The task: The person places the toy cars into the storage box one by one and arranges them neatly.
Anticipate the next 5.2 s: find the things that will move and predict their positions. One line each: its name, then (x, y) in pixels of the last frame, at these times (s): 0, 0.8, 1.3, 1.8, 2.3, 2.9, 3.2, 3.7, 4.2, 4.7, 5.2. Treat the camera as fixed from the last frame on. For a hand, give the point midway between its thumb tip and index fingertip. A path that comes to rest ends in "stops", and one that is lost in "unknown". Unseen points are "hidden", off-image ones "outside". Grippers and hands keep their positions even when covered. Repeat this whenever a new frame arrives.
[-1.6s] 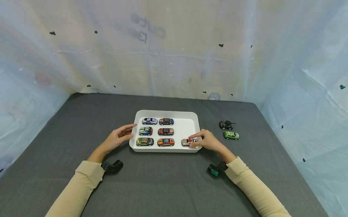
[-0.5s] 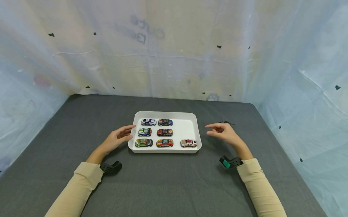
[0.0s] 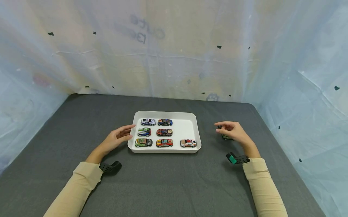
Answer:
light green toy race car: (228, 137) (228, 137) (228, 137) (229, 136) (229, 136) (230, 136) (229, 135) (225, 132) (218, 131) (211, 129) (204, 130)
right hand: (215, 129) (227, 129) (229, 132) (229, 134) (227, 136) (228, 136) (228, 135) (224, 133) (216, 131) (210, 130) (202, 131)

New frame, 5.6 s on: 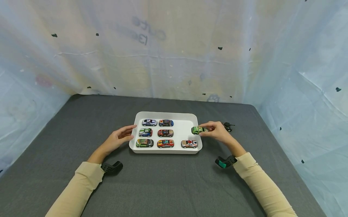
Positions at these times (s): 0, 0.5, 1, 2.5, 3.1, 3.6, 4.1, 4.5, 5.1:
light green toy race car: (199, 130) (194, 130) (190, 130) (188, 133) stops
right hand: (198, 131) (192, 130) (187, 131) (185, 133) (185, 133) (187, 132) (196, 130) (202, 130) (213, 128)

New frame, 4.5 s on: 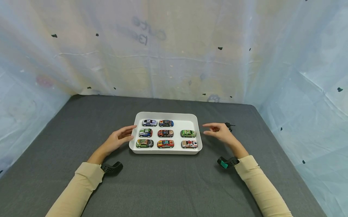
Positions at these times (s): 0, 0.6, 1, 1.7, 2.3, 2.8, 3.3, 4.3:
black toy military vehicle: (227, 126) (227, 126) (227, 126) (227, 126) (225, 127) (226, 127) (225, 127) (219, 121)
right hand: (202, 130) (213, 128) (218, 126) (225, 125) (225, 125) (225, 125) (225, 125) (219, 120)

